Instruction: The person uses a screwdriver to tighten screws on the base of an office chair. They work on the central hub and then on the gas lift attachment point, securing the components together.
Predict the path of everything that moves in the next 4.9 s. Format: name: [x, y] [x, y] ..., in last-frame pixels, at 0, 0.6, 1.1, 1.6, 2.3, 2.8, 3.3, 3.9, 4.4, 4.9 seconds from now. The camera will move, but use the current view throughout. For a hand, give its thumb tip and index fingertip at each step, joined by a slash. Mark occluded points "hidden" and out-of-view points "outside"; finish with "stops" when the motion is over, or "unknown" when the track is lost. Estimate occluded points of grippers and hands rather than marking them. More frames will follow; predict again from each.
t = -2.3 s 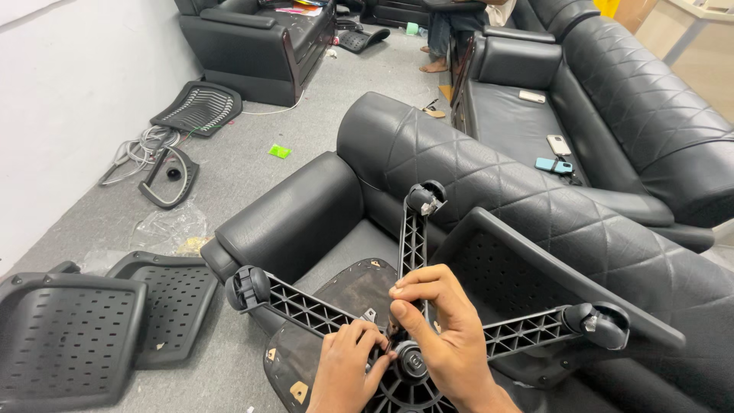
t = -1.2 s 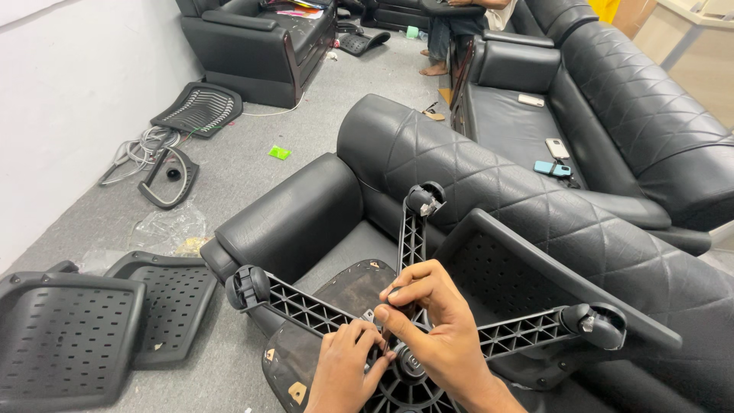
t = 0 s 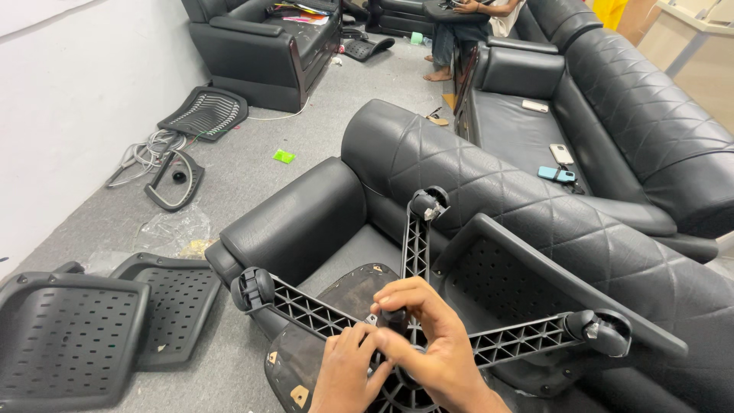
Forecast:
black-handled screwdriver: [396, 320] [391, 322] [400, 317] [398, 309] [375, 274] [346, 275] [339, 275] [348, 285] [332, 267] [328, 265]
left hand: [391, 364]/[383, 339] [394, 359]/[382, 344] [392, 359]/[380, 347] [393, 359]/[381, 348] [346, 307]/[335, 298] [327, 313]/[318, 308] [330, 312]/[320, 307] [328, 314]/[318, 302] [330, 311]/[324, 303] [332, 309]/[324, 306]
right hand: [379, 336]/[383, 313] [395, 319]/[386, 307] [393, 314]/[394, 296] [386, 322]/[394, 285] [364, 298]/[366, 265] [335, 296]/[336, 266] [332, 296]/[331, 259] [312, 301]/[327, 257] [316, 288]/[325, 259] [313, 283]/[328, 231]

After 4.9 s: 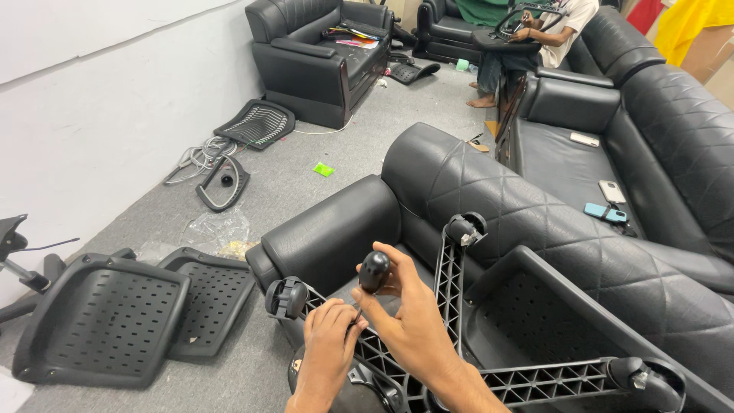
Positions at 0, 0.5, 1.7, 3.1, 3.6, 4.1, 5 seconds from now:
black-handled screwdriver: [372, 279] [375, 276] [380, 286] [366, 289] [370, 289] [362, 294] [367, 289]
right hand: [356, 294]/[374, 246] [366, 288]/[381, 241] [378, 278]/[384, 262] [372, 283]/[368, 261] [379, 281]/[375, 264] [366, 285]/[363, 269] [380, 270]/[370, 256]

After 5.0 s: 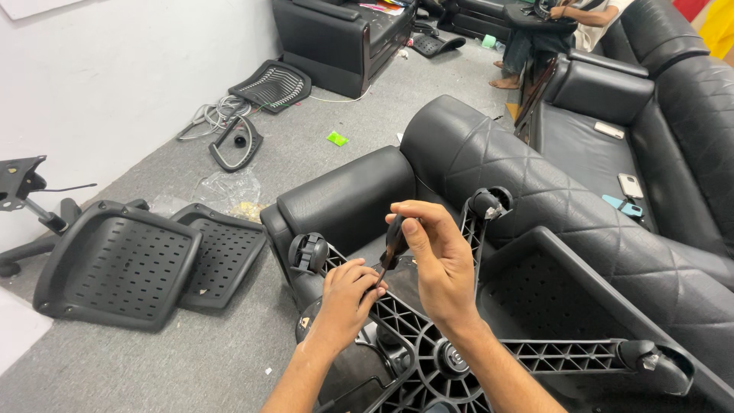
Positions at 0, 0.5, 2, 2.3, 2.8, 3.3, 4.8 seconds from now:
black-handled screwdriver: [393, 244] [393, 246] [397, 242] [408, 245] [525, 268] [542, 371] [621, 378]
black five-star chair base with casters: [453, 357] [453, 356] [456, 355] [453, 356] [438, 343] [432, 340] [442, 336]
left hand: [382, 289]/[382, 287] [382, 289]/[382, 287] [384, 288]/[385, 285] [385, 289]/[386, 284] [405, 318]/[389, 280] [414, 334]/[418, 302] [449, 395]/[449, 369]
right hand: [409, 227]/[398, 212] [402, 226]/[401, 213] [410, 229]/[404, 211] [397, 260]/[413, 216] [522, 270]/[546, 237] [524, 380]/[530, 346] [605, 349]/[602, 338]

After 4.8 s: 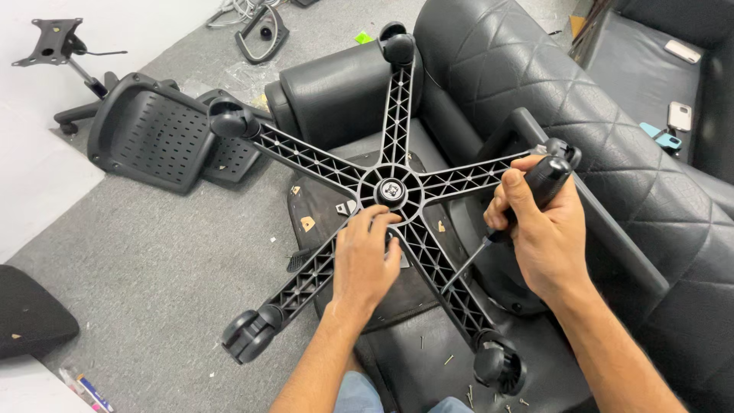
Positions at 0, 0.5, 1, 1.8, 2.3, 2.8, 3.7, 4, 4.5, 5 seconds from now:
black-handled screwdriver: [523, 203] [506, 194] [472, 244] [476, 247] [491, 231] [488, 244] [485, 247] [475, 243] [476, 235] [472, 241]
black five-star chair base with casters: [390, 192] [372, 181] [385, 194] [379, 189] stops
left hand: [392, 242]/[393, 220] [424, 280]/[432, 270] [447, 292]/[439, 283] [444, 283]/[433, 276] [447, 284]/[438, 279] [450, 281]/[438, 274] stops
right hand: [511, 176]/[514, 171] [494, 174]/[487, 157] [473, 233]/[465, 215] [490, 208]/[457, 199] [518, 195]/[470, 188] [523, 210]/[463, 203] [514, 210]/[455, 213] [494, 211]/[445, 216] [498, 208]/[456, 204] [491, 211]/[445, 207]

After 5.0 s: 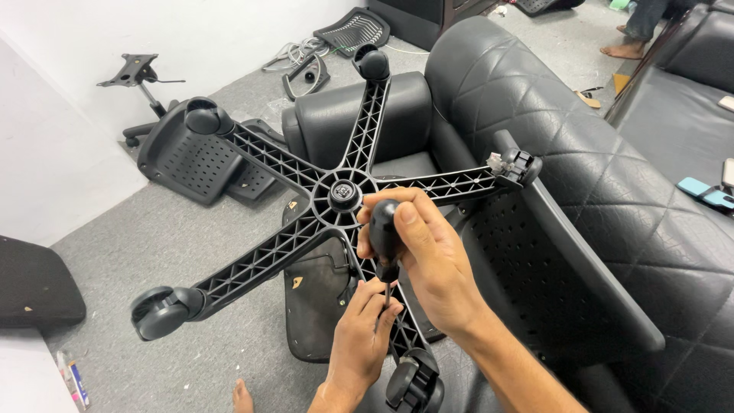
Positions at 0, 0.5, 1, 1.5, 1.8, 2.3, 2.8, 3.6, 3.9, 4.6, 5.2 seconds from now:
black-handled screwdriver: [387, 244] [387, 245] [392, 240] [386, 242] [388, 240] [387, 236] [379, 238] [393, 245] [397, 235] [394, 230] [389, 234]
right hand: [404, 212]/[370, 207] [414, 207]/[368, 214] [410, 213]/[376, 208] [403, 215]/[366, 215] [391, 225]/[383, 203] [392, 220]/[379, 210] [392, 218]/[364, 214] [381, 245]/[387, 217] [405, 224]/[382, 209] [400, 229]/[383, 197] [387, 226]/[366, 212]

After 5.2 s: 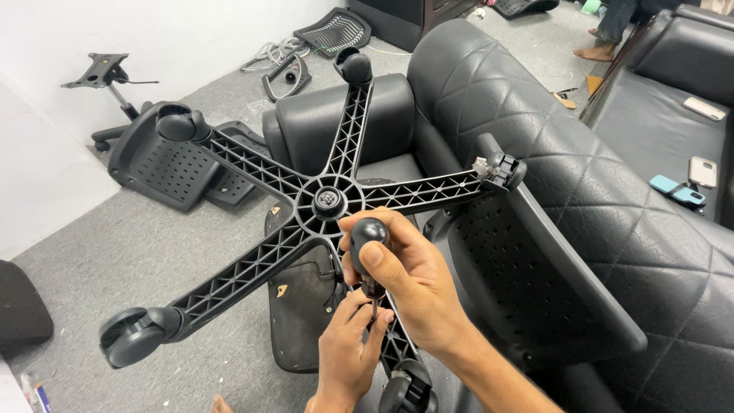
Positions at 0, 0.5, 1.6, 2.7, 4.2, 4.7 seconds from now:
black-handled screwdriver: [369, 252] [364, 253] [405, 245] [403, 246] [398, 244] [398, 239]
right hand: [367, 246]/[345, 228] [353, 260]/[337, 231] [422, 223]/[385, 213] [407, 223]/[393, 212] [403, 220]/[385, 207] [402, 221]/[388, 208]

